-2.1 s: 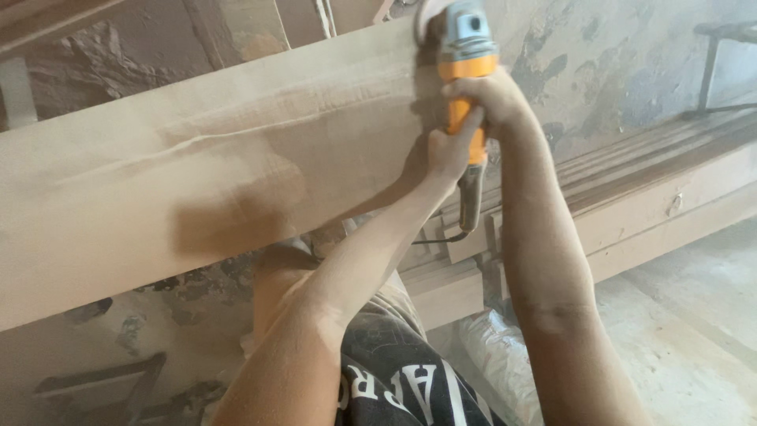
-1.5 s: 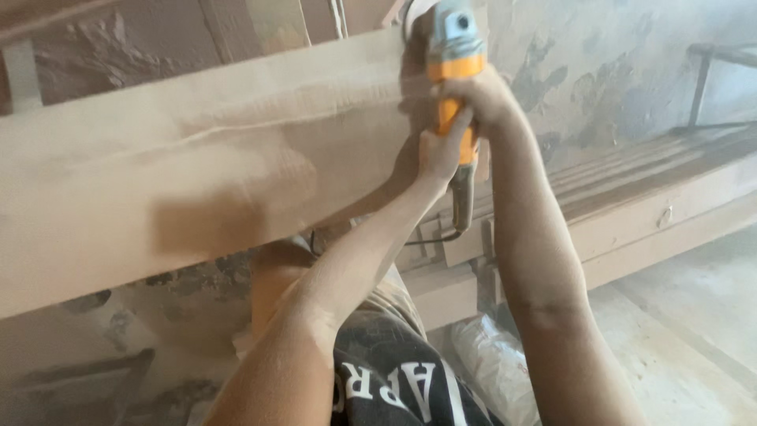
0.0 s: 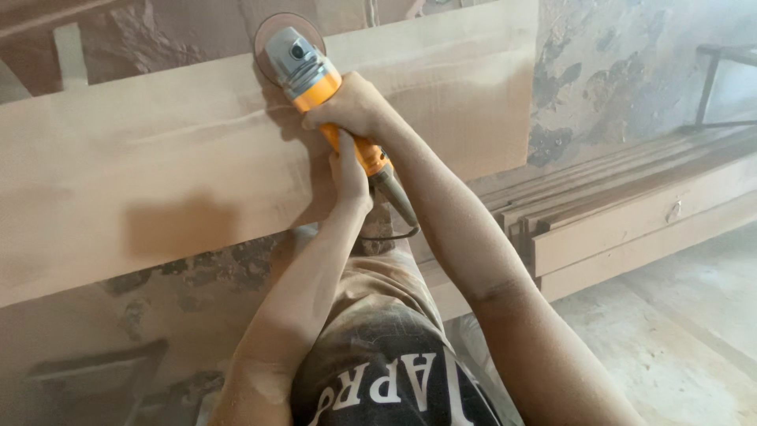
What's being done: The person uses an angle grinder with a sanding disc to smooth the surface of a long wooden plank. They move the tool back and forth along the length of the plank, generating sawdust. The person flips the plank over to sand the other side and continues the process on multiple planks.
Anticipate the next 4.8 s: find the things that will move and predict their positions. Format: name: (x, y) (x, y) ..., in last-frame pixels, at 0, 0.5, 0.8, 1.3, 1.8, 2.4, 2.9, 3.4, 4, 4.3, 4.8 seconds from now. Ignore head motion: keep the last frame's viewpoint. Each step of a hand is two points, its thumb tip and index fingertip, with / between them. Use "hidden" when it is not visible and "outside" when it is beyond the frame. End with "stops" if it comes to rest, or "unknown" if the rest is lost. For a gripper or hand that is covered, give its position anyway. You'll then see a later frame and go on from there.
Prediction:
orange angle grinder with sanding disc: (328, 106) (468, 100) (514, 107) (465, 108) (497, 81) (454, 116) (497, 120) (423, 122) (328, 130) (425, 118) (480, 121)
left hand: (340, 129)/(361, 130) (477, 122)/(481, 137) (521, 131)/(513, 145) (471, 131)/(478, 145) (505, 101)/(504, 119) (460, 139)/(463, 142) (503, 140)/(503, 153) (432, 144)/(439, 155) (342, 155)/(357, 152) (428, 140)/(434, 147) (479, 137)/(474, 161)
right hand: (315, 127)/(326, 109) (456, 104)/(457, 88) (506, 105)/(504, 90) (454, 115)/(455, 101) (484, 77)/(485, 67) (447, 125)/(450, 115) (485, 118)/(484, 109) (405, 126)/(408, 116) (315, 149)/(328, 131) (407, 126)/(412, 114) (464, 123)/(462, 106)

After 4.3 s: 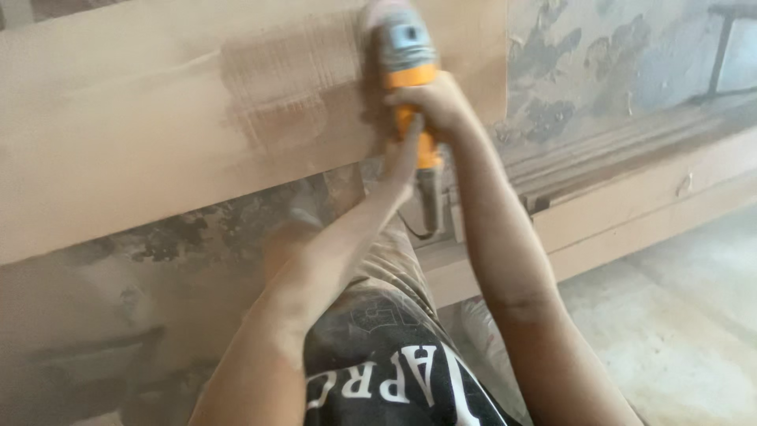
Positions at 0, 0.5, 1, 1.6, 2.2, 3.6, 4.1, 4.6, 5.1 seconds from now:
orange angle grinder with sanding disc: (414, 95) (468, 97) (428, 106) (385, 108) (298, 111) (421, 111) (317, 135) (225, 156) (321, 148)
left hand: (417, 117)/(423, 125) (467, 114)/(463, 140) (429, 124)/(439, 145) (387, 124)/(406, 145) (296, 133)/(330, 131) (421, 127)/(436, 144) (319, 151)/(354, 169) (226, 180)/(259, 163) (327, 173)/(346, 165)
right hand: (395, 102)/(400, 90) (452, 99)/(450, 81) (408, 110)/(406, 96) (361, 115)/(361, 101) (269, 132)/(278, 118) (399, 116)/(399, 98) (288, 151)/(290, 139) (198, 185)/(215, 168) (305, 177)/(322, 160)

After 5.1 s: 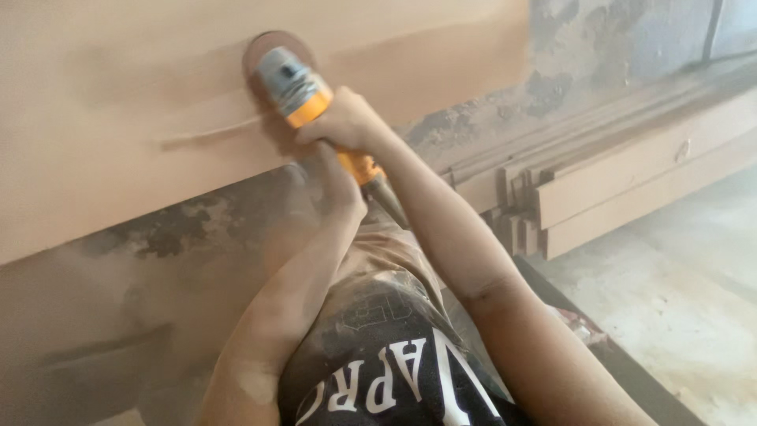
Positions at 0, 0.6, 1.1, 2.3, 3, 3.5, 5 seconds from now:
orange angle grinder with sanding disc: (317, 118) (474, 88) (437, 81) (294, 124) (445, 95) (456, 90) (489, 114)
left hand: (324, 148)/(341, 142) (468, 107)/(475, 116) (437, 98)/(452, 114) (294, 146)/(309, 141) (443, 113)/(456, 130) (457, 108)/(463, 130) (488, 133)/(491, 151)
right hand: (304, 138)/(320, 124) (460, 89)/(458, 79) (419, 84)/(417, 73) (276, 147)/(292, 130) (429, 103)/(430, 87) (441, 91)/(439, 73) (474, 118)/(473, 100)

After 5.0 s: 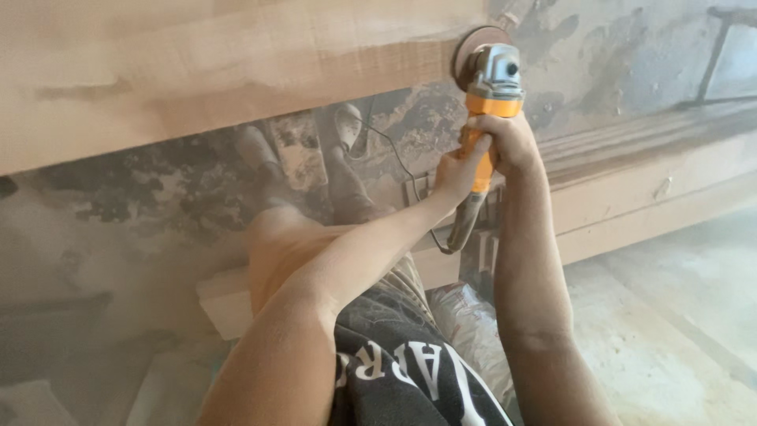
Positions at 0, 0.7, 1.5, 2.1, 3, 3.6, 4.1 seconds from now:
orange angle grinder with sanding disc: (488, 122) (373, 123) (254, 145) (433, 110) (445, 109) (351, 104) (373, 125)
left hand: (484, 141)/(484, 162) (375, 139)/(391, 159) (261, 158)/(290, 153) (429, 125)/(443, 143) (445, 124)/(454, 150) (350, 118)/(372, 136) (371, 139)/(395, 157)
right hand: (473, 123)/(475, 105) (351, 130)/(350, 119) (239, 165)/(254, 150) (419, 112)/(419, 101) (427, 111)/(425, 98) (324, 117)/(333, 102) (352, 139)/(354, 124)

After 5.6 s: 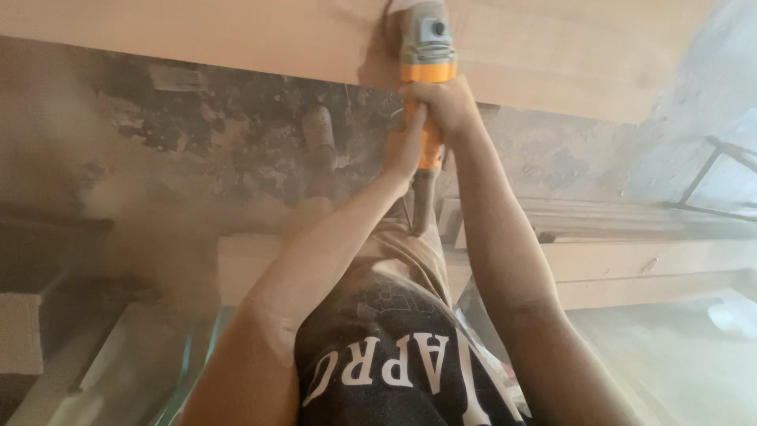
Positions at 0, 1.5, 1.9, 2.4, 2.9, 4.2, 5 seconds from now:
orange angle grinder with sanding disc: (427, 90) (341, 52) (394, 79) (523, 121) (458, 94) (417, 79) (388, 80)
left hand: (421, 104)/(433, 128) (328, 62)/(363, 89) (387, 97)/(399, 114) (512, 127)/(502, 160) (443, 100)/(451, 137) (399, 86)/(417, 123) (371, 91)/(392, 107)
right hand: (407, 91)/(409, 84) (312, 51)/(323, 51) (372, 86)/(380, 77) (515, 115)/(512, 105) (442, 89)/(441, 79) (400, 73)/(407, 65) (368, 82)/(376, 75)

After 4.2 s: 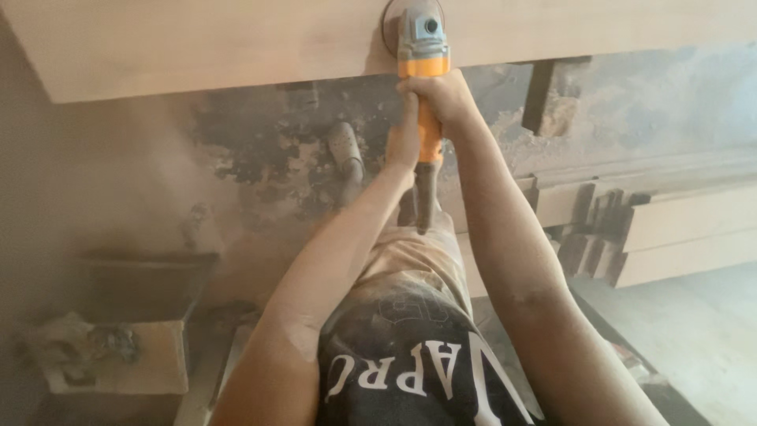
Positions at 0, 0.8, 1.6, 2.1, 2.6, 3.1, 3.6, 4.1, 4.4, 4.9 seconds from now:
orange angle grinder with sanding disc: (423, 86) (396, 94) (475, 90) (396, 92) (456, 82) (524, 80) (475, 76) (428, 80) (378, 80) (480, 80)
left hand: (407, 98)/(433, 126) (381, 109)/(405, 116) (459, 103)/(474, 137) (378, 104)/(404, 114) (442, 94)/(467, 120) (521, 92)/(519, 119) (471, 90)/(480, 117) (419, 92)/(437, 115) (369, 95)/(399, 112) (477, 96)/(477, 114)
right hand: (405, 87)/(411, 76) (376, 104)/(382, 94) (460, 89)/(457, 77) (375, 98)/(381, 90) (437, 89)/(441, 77) (511, 76)/(511, 63) (458, 74)/(458, 64) (407, 83)/(411, 73) (356, 91)/(368, 81) (493, 50)/(474, 73)

